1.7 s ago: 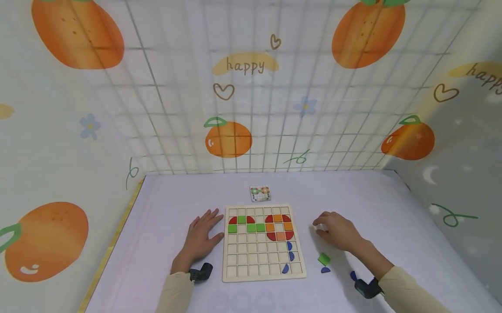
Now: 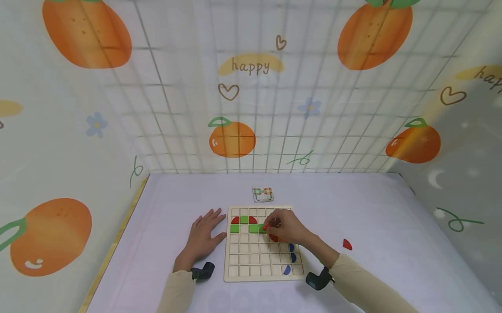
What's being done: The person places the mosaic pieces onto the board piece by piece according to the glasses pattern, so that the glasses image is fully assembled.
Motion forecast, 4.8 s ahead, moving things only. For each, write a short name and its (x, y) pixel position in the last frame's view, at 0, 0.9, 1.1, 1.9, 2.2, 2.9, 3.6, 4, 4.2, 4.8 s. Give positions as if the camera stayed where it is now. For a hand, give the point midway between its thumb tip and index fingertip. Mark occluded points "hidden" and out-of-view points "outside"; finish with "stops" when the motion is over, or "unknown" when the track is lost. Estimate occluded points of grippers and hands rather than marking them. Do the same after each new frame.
red quarter-circle piece: (264, 230) (234, 237) stops
green square piece: (326, 260) (326, 260) (326, 260) (326, 260) (326, 260) (322, 259) (320, 252) (303, 235) (286, 230) (247, 236)
right hand: (264, 228) (231, 240) (231, 240) (258, 237) (292, 242) (318, 253) (315, 253) (299, 237) (282, 234) (246, 238)

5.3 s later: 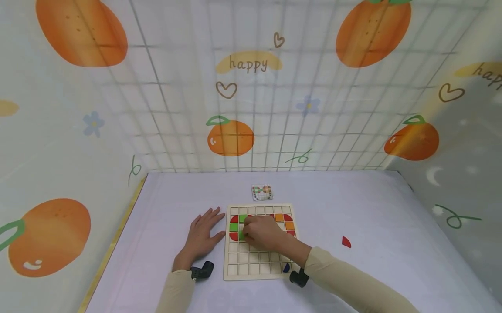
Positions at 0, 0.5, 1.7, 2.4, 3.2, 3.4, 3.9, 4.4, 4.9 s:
red quarter-circle piece: (346, 242) (346, 242) (345, 238) (327, 233) (254, 235) stops
right hand: (241, 237) (240, 239) (335, 237) (322, 235) (255, 233) (253, 233) (251, 235) (281, 243) (319, 273)

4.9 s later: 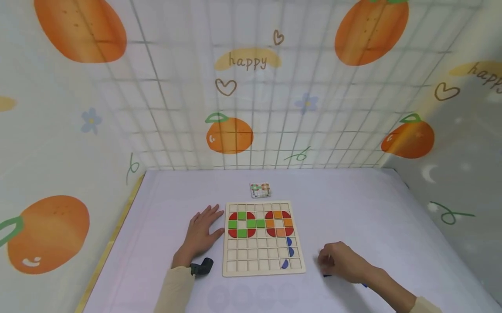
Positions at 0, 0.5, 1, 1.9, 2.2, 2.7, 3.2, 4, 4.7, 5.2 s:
blue semicircle piece: (326, 275) (324, 278) (309, 268) (235, 243) stops
blue semicircle piece: hidden hidden hidden hidden hidden hidden hidden (354, 269) (313, 240) (278, 227)
right hand: (317, 269) (320, 279) (305, 269) (232, 243) (228, 246) (231, 247) (261, 239) (348, 272) (308, 241) (276, 229)

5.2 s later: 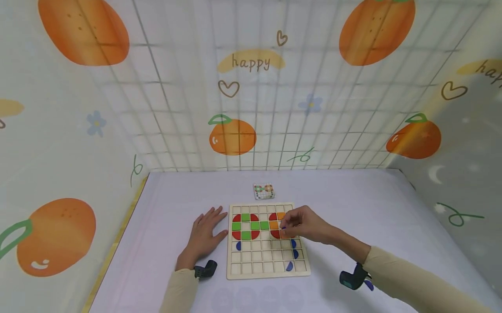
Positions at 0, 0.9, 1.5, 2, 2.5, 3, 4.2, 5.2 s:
blue semicircle piece: (282, 229) (241, 260) (244, 265) (244, 263) (244, 262) (238, 262) stops
right hand: (280, 231) (236, 257) (241, 262) (238, 262) (240, 262) (235, 261) (236, 256) (232, 256)

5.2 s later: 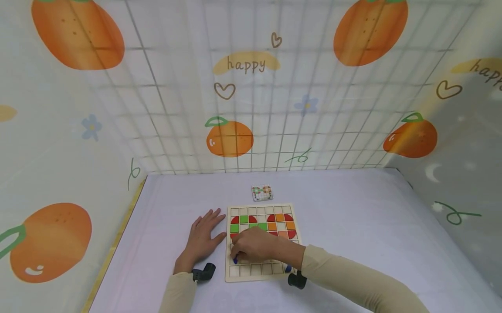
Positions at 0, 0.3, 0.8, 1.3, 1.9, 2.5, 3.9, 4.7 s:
blue semicircle piece: hidden hidden hidden (368, 285) (362, 279) (326, 265) (245, 267) (244, 268)
right hand: (231, 258) (231, 258) (268, 247) (341, 266) (354, 280) (320, 266) (239, 269) (238, 270)

